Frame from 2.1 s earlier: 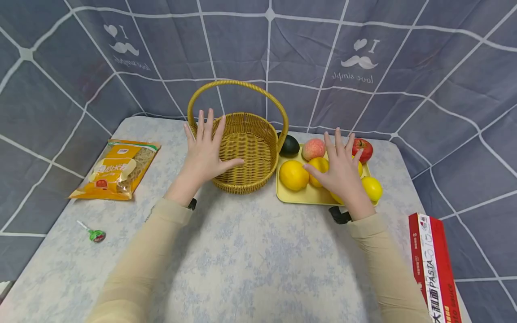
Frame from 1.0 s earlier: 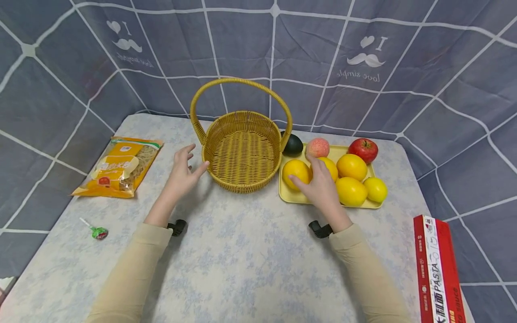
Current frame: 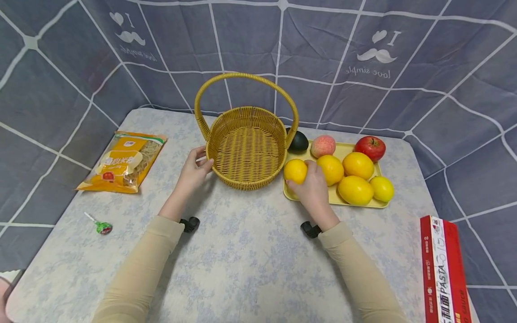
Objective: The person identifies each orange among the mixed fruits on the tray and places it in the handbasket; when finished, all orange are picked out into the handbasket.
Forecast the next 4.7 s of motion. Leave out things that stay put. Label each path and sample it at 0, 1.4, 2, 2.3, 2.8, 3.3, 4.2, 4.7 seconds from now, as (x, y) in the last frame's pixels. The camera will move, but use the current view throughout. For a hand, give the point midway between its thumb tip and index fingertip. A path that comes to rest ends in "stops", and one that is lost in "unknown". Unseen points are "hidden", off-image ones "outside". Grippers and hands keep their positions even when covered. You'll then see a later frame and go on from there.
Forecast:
orange: (296, 171) (237, 144) stops
right hand: (295, 172) (236, 139) (230, 140) (230, 140) (237, 140) (284, 158) (360, 179) (358, 184)

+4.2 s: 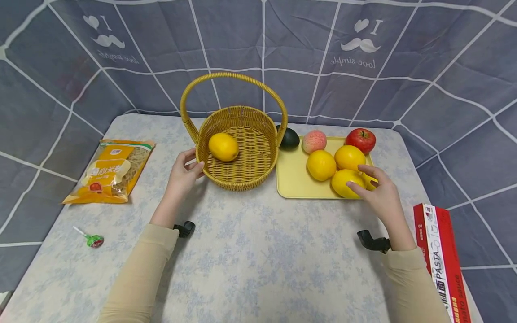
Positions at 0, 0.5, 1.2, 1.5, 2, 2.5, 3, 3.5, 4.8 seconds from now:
orange: (347, 183) (347, 183) (348, 182) (348, 182) (320, 167) (259, 157) (230, 163) (225, 164) (221, 161)
right hand: (351, 174) (350, 178) (348, 182) (350, 181) (321, 166) (260, 155) (228, 160) (223, 162) (222, 157)

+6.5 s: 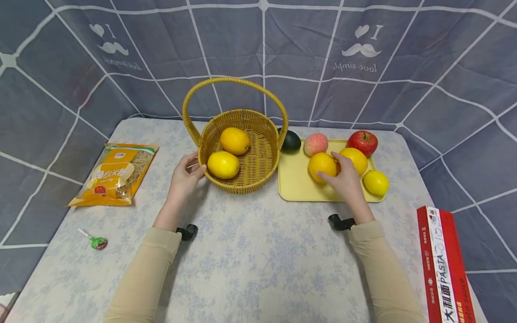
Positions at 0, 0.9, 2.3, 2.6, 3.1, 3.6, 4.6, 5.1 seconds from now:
orange: (322, 168) (320, 168) (289, 154) (267, 153) (252, 148) (251, 149) (254, 148) (256, 149)
right hand: (324, 162) (321, 164) (288, 152) (265, 150) (250, 146) (248, 146) (249, 145) (273, 153)

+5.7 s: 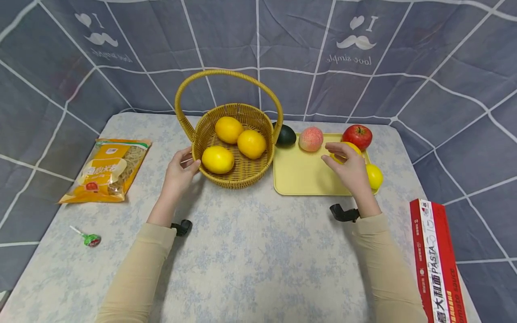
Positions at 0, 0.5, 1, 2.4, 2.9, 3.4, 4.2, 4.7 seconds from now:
orange: (347, 153) (347, 153) (347, 153) (331, 152) (292, 152) (250, 156) (245, 159) (244, 162)
right hand: (322, 150) (348, 147) (348, 148) (331, 148) (291, 149) (250, 151) (241, 158) (240, 161)

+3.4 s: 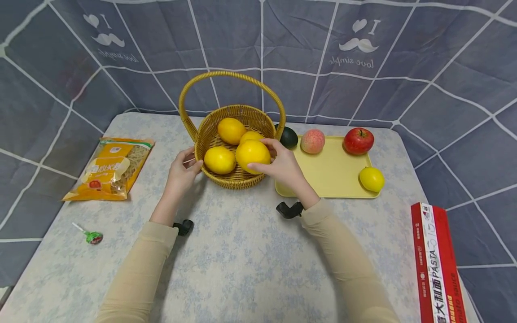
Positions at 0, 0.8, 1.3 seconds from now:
right hand: (253, 152) (243, 158) (242, 161)

